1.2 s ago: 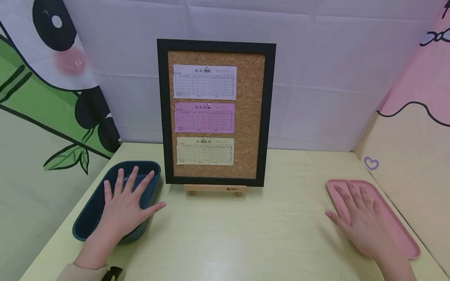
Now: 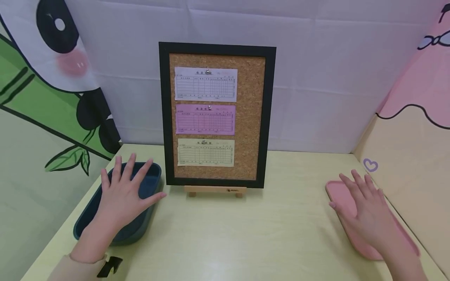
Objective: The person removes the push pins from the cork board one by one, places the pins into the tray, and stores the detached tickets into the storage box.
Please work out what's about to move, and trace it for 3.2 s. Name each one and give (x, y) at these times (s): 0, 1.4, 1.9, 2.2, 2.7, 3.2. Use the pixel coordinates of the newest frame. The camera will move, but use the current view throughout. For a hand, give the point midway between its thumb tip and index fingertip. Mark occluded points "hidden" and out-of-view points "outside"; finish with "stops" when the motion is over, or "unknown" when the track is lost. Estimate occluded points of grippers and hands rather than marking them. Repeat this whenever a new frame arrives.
left hand: (153, 176) (164, 120) (167, 99) (168, 89) (170, 79) (176, 74)
right hand: (329, 189) (309, 115) (285, 92) (262, 80) (232, 72) (214, 71)

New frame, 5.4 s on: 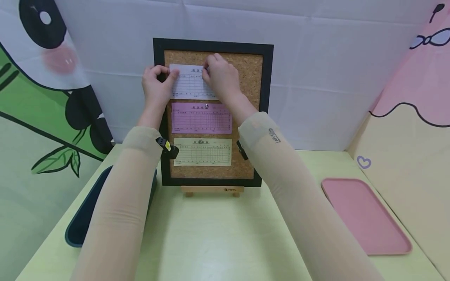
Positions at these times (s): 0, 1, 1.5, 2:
small metal push pin: (205, 68) (205, 68) (209, 65) (216, 62)
right hand: (200, 69) (200, 68) (204, 64) (212, 63)

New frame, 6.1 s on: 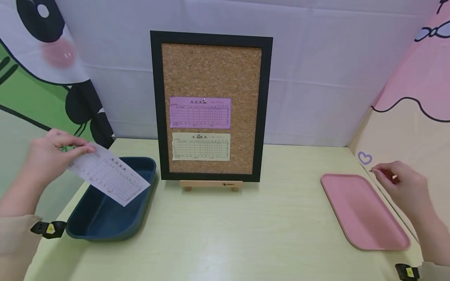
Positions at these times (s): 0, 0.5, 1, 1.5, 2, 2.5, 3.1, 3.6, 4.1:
white paper ticket: (110, 174) (106, 185) (109, 194) (114, 201) (117, 201) (117, 206) stops
small metal push pin: (371, 170) (360, 182) (350, 193) (346, 200) stops
left hand: (86, 147) (91, 159) (102, 171) (114, 178) (124, 176) (128, 172) (131, 152) (130, 140) (134, 133)
right hand: (367, 171) (355, 182) (345, 193) (340, 198) (340, 200) (341, 199) (344, 188) (341, 178) (336, 170)

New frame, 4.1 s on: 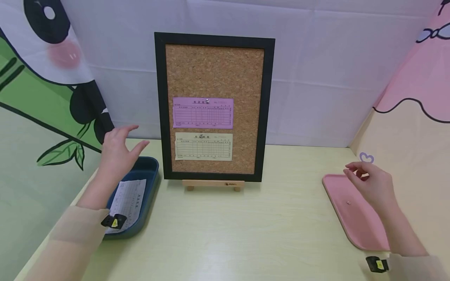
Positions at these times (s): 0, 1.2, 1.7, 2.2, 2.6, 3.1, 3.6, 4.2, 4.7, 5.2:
left hand: (138, 133) (160, 125) (169, 121) (171, 114) (174, 109) stops
right hand: (338, 170) (306, 156) (285, 144) (261, 135) (242, 126) (225, 114) (214, 105) (207, 102) (203, 102) (202, 101)

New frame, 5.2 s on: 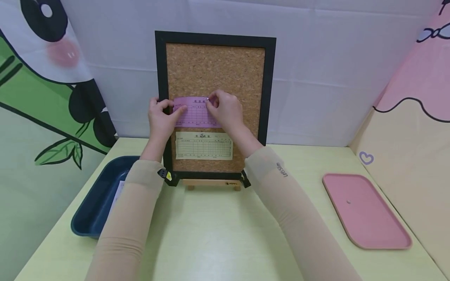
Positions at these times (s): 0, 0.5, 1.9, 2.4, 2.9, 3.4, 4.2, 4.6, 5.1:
pink paper ticket: (203, 112) (203, 112) (203, 112) (203, 112) (197, 111) (196, 114) (197, 123) (190, 127) (179, 137)
small metal push pin: (207, 99) (208, 99) (208, 100) (209, 100) (219, 98) (234, 91) (282, 95) (313, 107) (346, 123)
left hand: (176, 107) (176, 107) (176, 106) (176, 107) (169, 107) (168, 110) (167, 117) (160, 120) (147, 128)
right hand: (203, 100) (203, 100) (204, 101) (206, 101) (214, 98) (230, 92) (278, 97) (308, 108) (342, 123)

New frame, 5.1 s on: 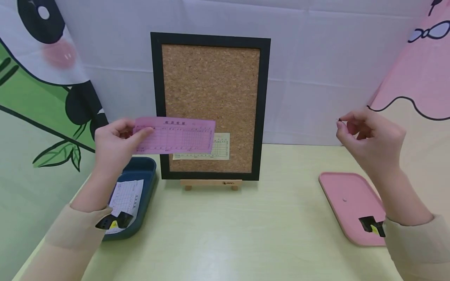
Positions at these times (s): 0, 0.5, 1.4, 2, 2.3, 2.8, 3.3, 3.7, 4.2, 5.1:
pink paper ticket: (174, 136) (158, 150) (127, 171) (115, 177) (111, 180) (112, 186) (116, 193) (117, 198) (119, 201) (125, 203)
small metal push pin: (339, 120) (364, 137) (369, 167) (366, 178) (364, 182) (359, 189) (352, 193) (349, 198) stops
left hand: (143, 127) (124, 141) (94, 159) (86, 163) (86, 166) (96, 169) (105, 176) (110, 177) (117, 180) (128, 179)
right hand: (335, 120) (361, 139) (364, 169) (361, 180) (359, 184) (353, 191) (345, 194) (342, 199) stops

